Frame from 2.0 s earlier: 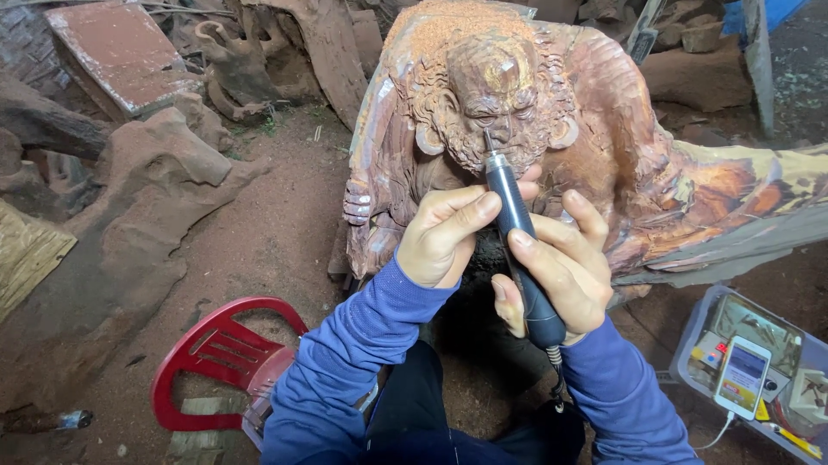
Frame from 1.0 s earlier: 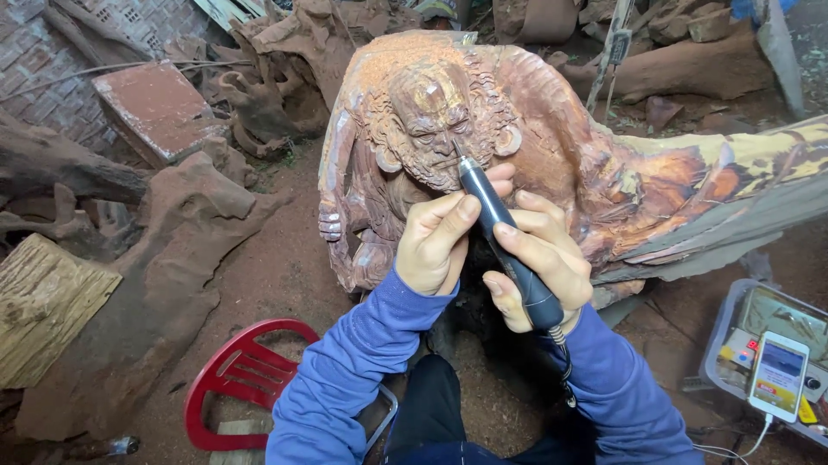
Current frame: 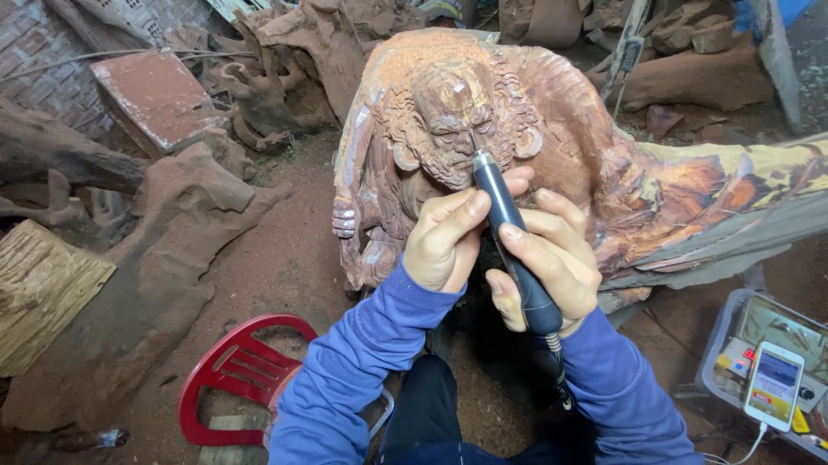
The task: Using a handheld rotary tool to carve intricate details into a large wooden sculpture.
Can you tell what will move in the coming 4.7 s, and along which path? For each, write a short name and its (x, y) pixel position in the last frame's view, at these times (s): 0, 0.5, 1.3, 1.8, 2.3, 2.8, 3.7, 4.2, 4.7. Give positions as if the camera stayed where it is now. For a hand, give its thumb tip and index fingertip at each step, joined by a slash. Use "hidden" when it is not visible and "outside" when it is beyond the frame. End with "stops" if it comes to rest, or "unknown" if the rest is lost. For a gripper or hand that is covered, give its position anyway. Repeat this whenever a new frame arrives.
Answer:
black handheld rotary tool: (514, 242) (513, 242) (504, 234) (503, 237) (520, 244) (721, 111) hidden hidden (708, 156)
left hand: (484, 197)/(519, 181) (487, 197)/(520, 181) (477, 186)/(515, 171) (476, 190)/(515, 172) (491, 208)/(522, 190) (415, 372)/(399, 404) (419, 448)/(401, 463) (417, 451)/outside (482, 356)/(478, 360)
right hand: (488, 274)/(500, 230) (486, 274)/(500, 231) (476, 267)/(492, 221) (475, 272)/(490, 226) (487, 288)/(516, 245) (697, 129)/(745, 79) unknown

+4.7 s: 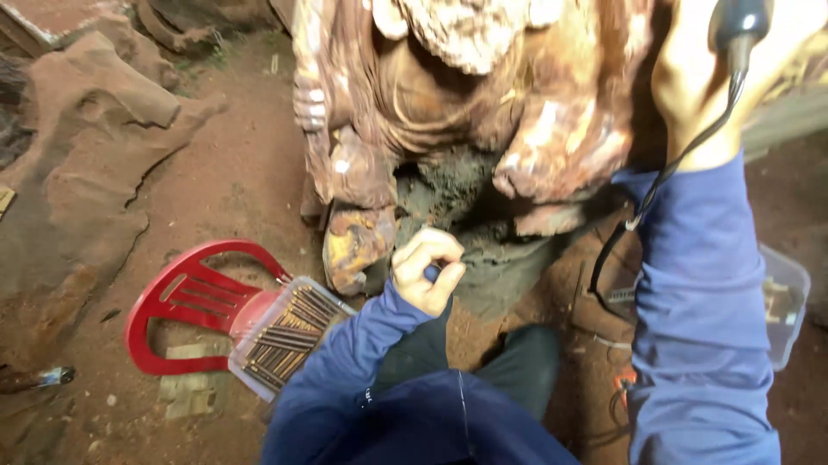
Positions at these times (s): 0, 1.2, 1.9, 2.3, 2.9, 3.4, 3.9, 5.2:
black handheld rotary tool: (743, 13) outside outside outside (471, 161) (453, 133) (443, 123) (442, 126)
left hand: (461, 259)/(457, 263) (247, 357)/(306, 378) (456, 166)/(459, 119) (487, 177)/(501, 158) (448, 133)/(478, 105) (430, 101)/(474, 89) (416, 87)/(468, 81) (418, 91)/(467, 82)
right hand: outside outside outside outside (439, 212)/(462, 155) (430, 174)/(448, 133) (423, 161)/(438, 122) (421, 163)/(435, 128)

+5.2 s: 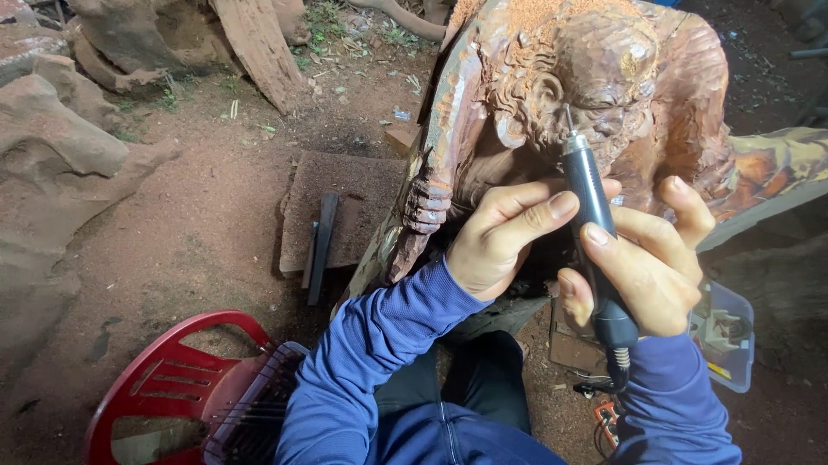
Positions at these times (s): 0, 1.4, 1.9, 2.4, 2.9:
left hand: (573, 201)/(609, 190) (580, 211)/(613, 201) (574, 211)/(604, 207) stops

